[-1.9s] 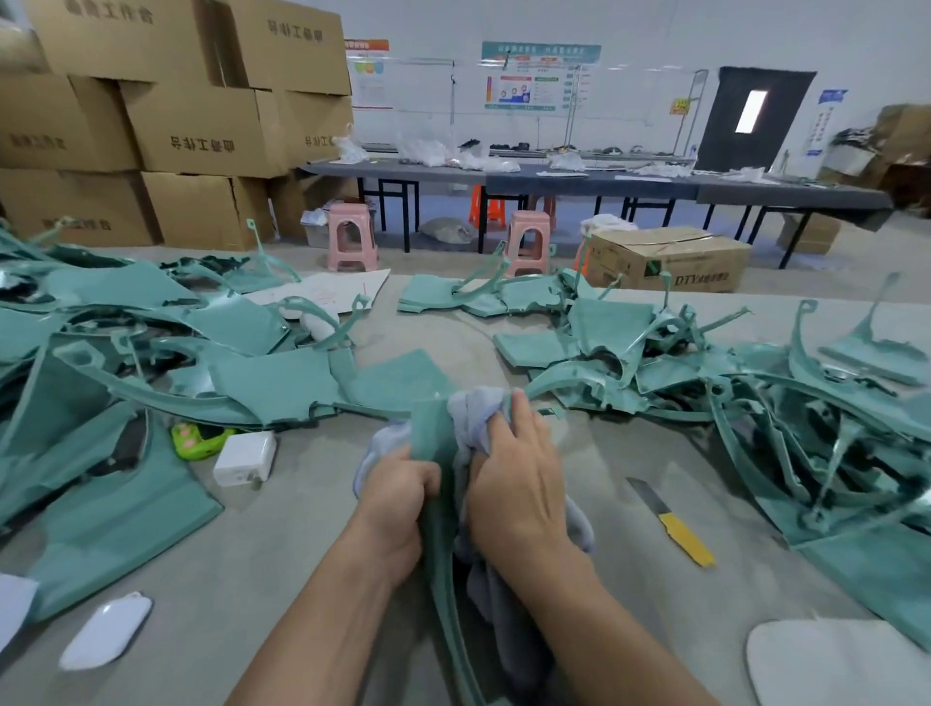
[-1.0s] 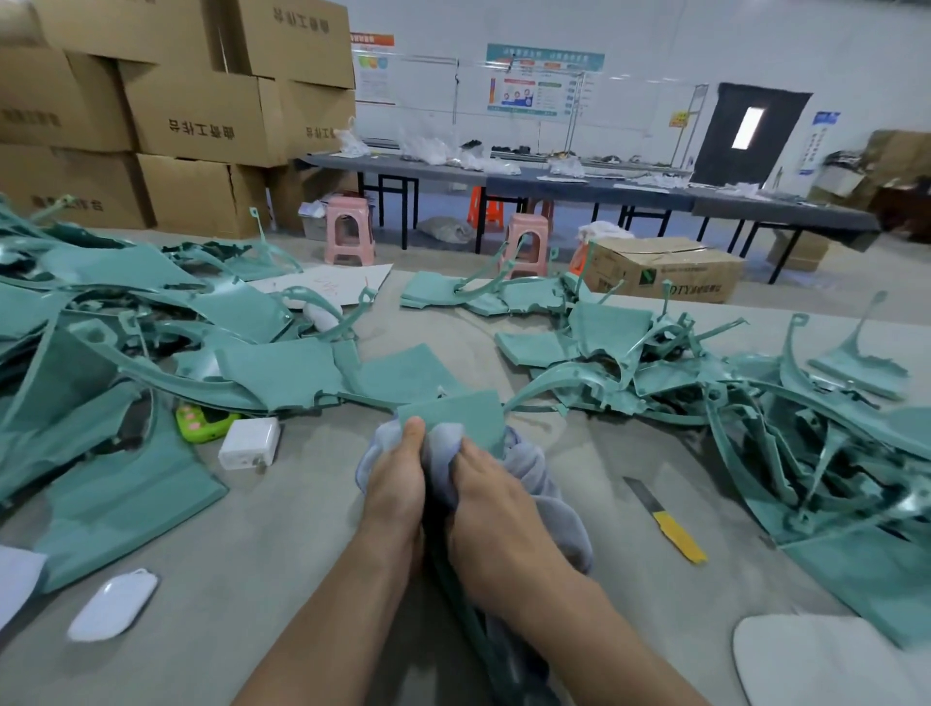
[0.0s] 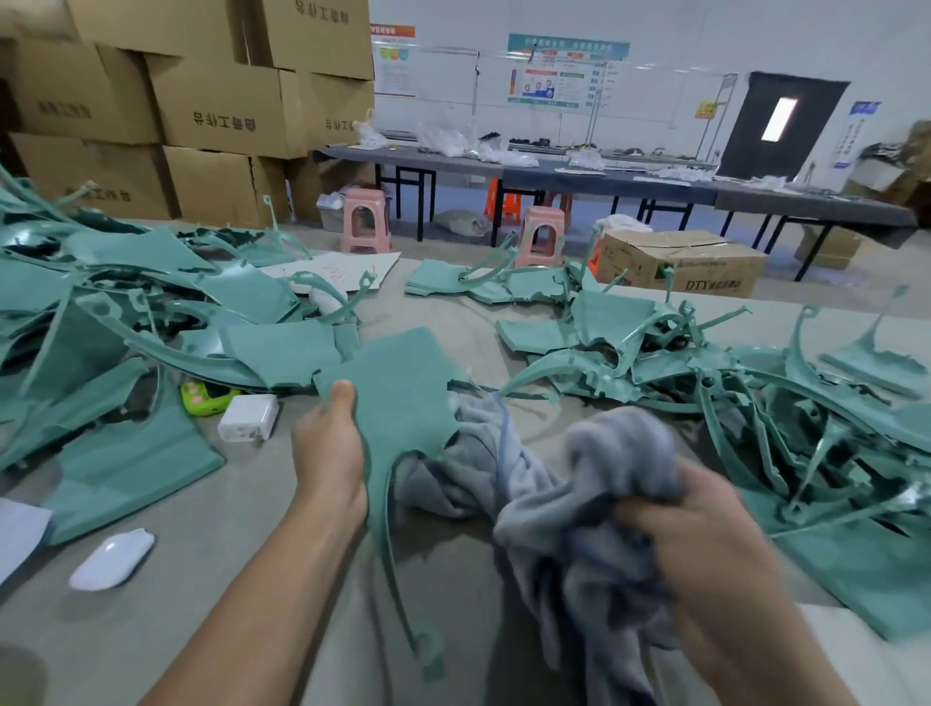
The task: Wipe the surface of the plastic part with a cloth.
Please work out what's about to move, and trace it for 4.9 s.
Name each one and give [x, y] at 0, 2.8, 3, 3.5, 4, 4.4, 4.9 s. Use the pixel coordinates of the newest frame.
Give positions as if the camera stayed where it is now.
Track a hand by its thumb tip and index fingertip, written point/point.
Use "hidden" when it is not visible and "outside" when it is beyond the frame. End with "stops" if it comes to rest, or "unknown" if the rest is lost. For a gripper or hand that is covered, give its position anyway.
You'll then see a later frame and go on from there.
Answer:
green plastic part with long curved arm: [396, 400] [449, 472] [418, 449] [430, 456] [553, 424] [537, 438] [511, 442]
grey-blue cloth: [560, 524] [541, 574] [548, 529] [544, 575] stops
left hand: [350, 383]/[366, 391] [463, 399]/[482, 430] [380, 374]/[415, 384] [409, 396]/[445, 372] [459, 400]/[516, 408] [485, 441]/[501, 414] [485, 426]/[482, 410]
right hand: [605, 522]/[597, 504] [546, 528]/[554, 520] [583, 473]/[625, 428] [507, 442]/[520, 526] [582, 438]/[565, 446] [575, 450]/[552, 446] [555, 467]/[534, 452]

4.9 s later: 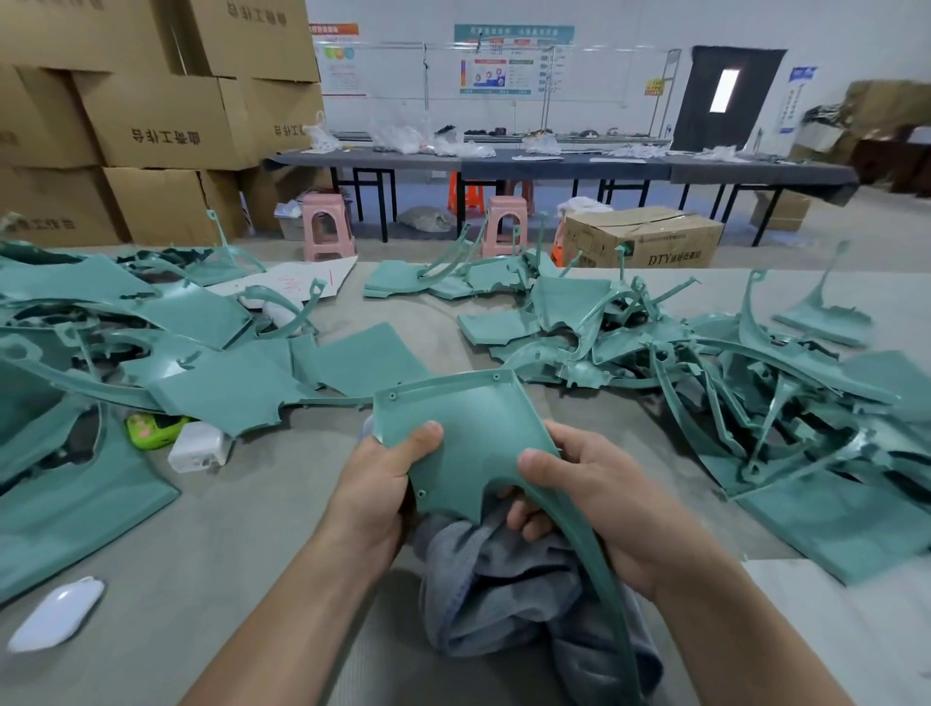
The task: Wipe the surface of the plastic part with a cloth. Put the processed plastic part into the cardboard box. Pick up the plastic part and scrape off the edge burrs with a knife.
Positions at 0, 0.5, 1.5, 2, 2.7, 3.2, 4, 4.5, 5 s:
green plastic part with long curved arm: [468, 440] [492, 402] hidden hidden hidden hidden hidden hidden hidden
grey-blue cloth: [512, 582] [512, 582] [512, 582] [512, 582] [512, 582] [512, 582] [515, 529] stops
green plastic part with long curved arm: [557, 358] [557, 358] [557, 358] [557, 358] [557, 358] [557, 358] [557, 358] [544, 308] [537, 360]
left hand: [441, 427]/[440, 410] [454, 402]/[459, 384] unknown
right hand: [513, 460]/[491, 448] [588, 479]/[566, 480] unknown

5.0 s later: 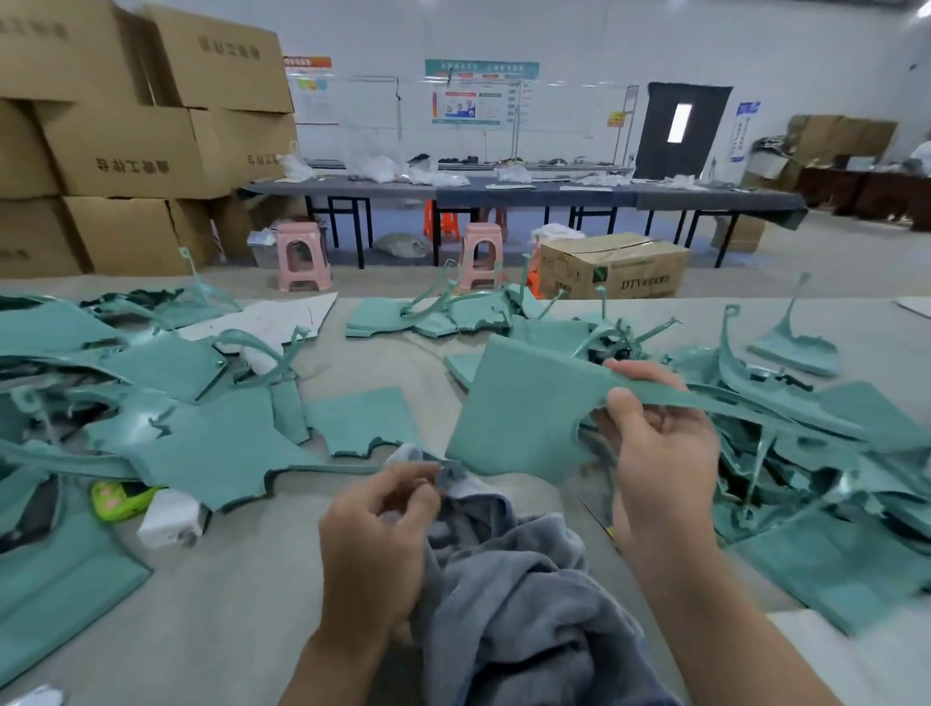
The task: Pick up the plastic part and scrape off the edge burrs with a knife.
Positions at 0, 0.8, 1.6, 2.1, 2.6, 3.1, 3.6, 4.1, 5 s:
grey-blue cloth: [516, 604] [440, 453] [432, 449] stops
green plastic part with long curved arm: [531, 410] [576, 403] [347, 444] [472, 509] [497, 544] [443, 494] [439, 497] [443, 499] [446, 517]
yellow-handled knife: [607, 530] [607, 530] [616, 534] [623, 536] [645, 507] [531, 487] [511, 505] [585, 464] [560, 498]
left hand: [430, 486]/[438, 463] [454, 473]/[458, 426] [378, 473]/[361, 435] [454, 532]/[475, 509] [457, 560]/[494, 537] [431, 523]/[435, 507] [432, 525]/[434, 524] [440, 534]/[452, 501] [437, 540]/[455, 514]
right hand: [609, 395]/[610, 374] [671, 421]/[655, 435] [593, 474]/[619, 525] [643, 545]/[660, 556] [658, 518]/[666, 537] [542, 505]/[548, 534] [521, 513]/[546, 549] [590, 475]/[593, 513] [568, 512]/[584, 539]

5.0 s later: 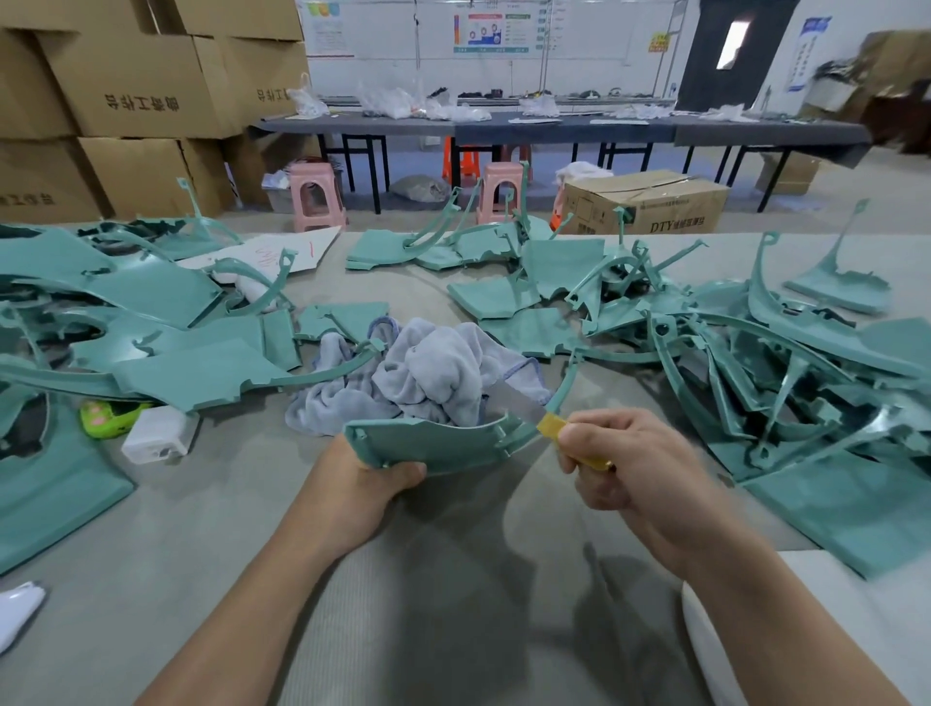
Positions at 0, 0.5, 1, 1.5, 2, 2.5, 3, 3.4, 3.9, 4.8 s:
green plastic part with long curved arm: [433, 444] [434, 440] [434, 440] [466, 496] [467, 499] [466, 495] [465, 490] [465, 483] [450, 447] [380, 398]
yellow-handled knife: [551, 425] [538, 444] [536, 445] [558, 461] [552, 462] [561, 452] [575, 447] [614, 411] [608, 402] [515, 409]
left hand: [422, 466]/[437, 438] [427, 467]/[438, 423] [423, 468]/[440, 432] [441, 518]/[467, 460] [434, 509]/[456, 472] [436, 517]/[460, 467] [429, 513]/[459, 467] [423, 501]/[460, 466] [437, 472]/[450, 458] [381, 435]/[389, 402]
right hand: [558, 438]/[573, 465] [544, 459]/[549, 485] [542, 461]/[551, 495] [563, 468]/[582, 494] [560, 473]/[576, 497] [566, 455]/[578, 479] [582, 446]/[589, 474] [623, 410]/[621, 429] [616, 403]/[623, 441] [522, 420]/[517, 457]

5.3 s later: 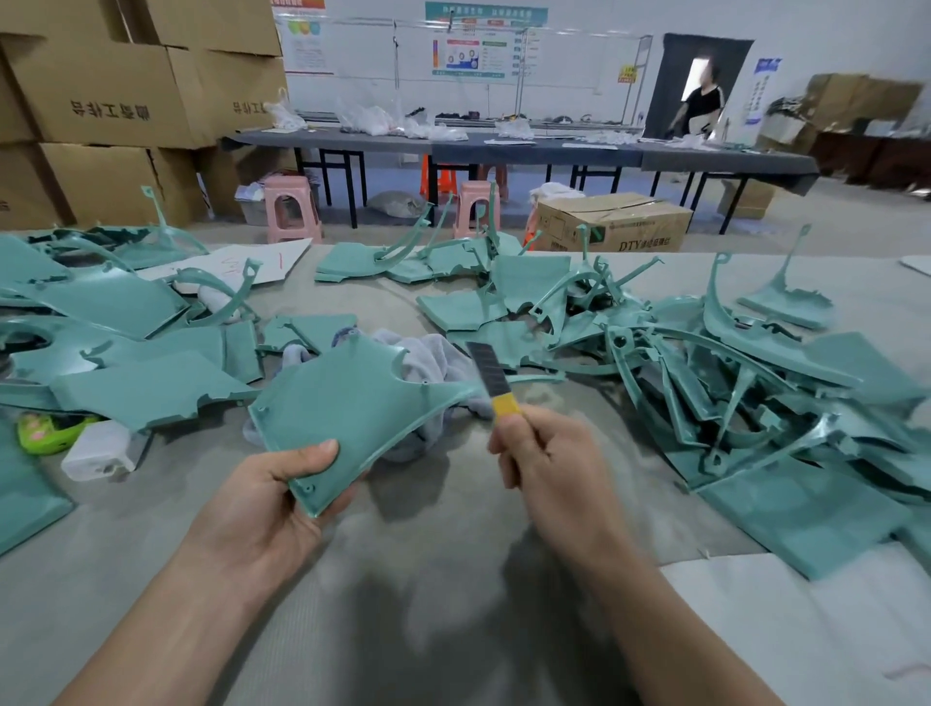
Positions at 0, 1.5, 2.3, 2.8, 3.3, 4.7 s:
green plastic part with long curved arm: [345, 412] [445, 462] [380, 471] [378, 477] [381, 484] [422, 478]
yellow-handled knife: [503, 402] [556, 380] [496, 465] [473, 522] [480, 498] [510, 411]
left hand: [338, 455]/[357, 418] [372, 485]/[378, 418] [337, 413]/[337, 463] [343, 416]/[333, 468] [351, 417]/[360, 461] [399, 475]/[402, 430]
right hand: [503, 415]/[497, 455] [537, 395]/[518, 417] [489, 467]/[477, 459] [482, 529]/[445, 508] [483, 506]/[468, 508] [494, 442]/[479, 446]

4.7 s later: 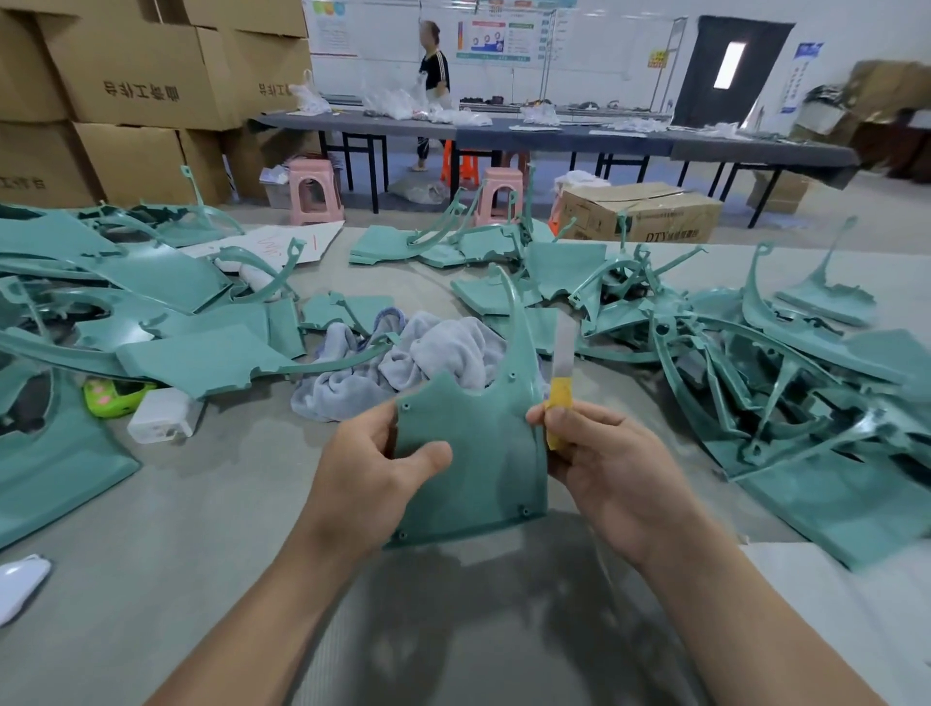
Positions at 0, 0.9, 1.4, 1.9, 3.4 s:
green plastic part with long curved arm: [473, 451] [451, 417] [404, 416] [382, 404] [374, 398]
yellow-handled knife: [560, 390] [573, 385] [523, 419] [531, 413] [514, 417]
left hand: [451, 448]/[453, 405] [417, 403]/[420, 385] [352, 383]/[370, 385] [327, 376]/[344, 366] [335, 378]/[326, 363]
right hand: [544, 419]/[528, 423] [553, 410]/[540, 412] [517, 440]/[513, 448] [517, 443]/[514, 453] [510, 436]/[523, 468]

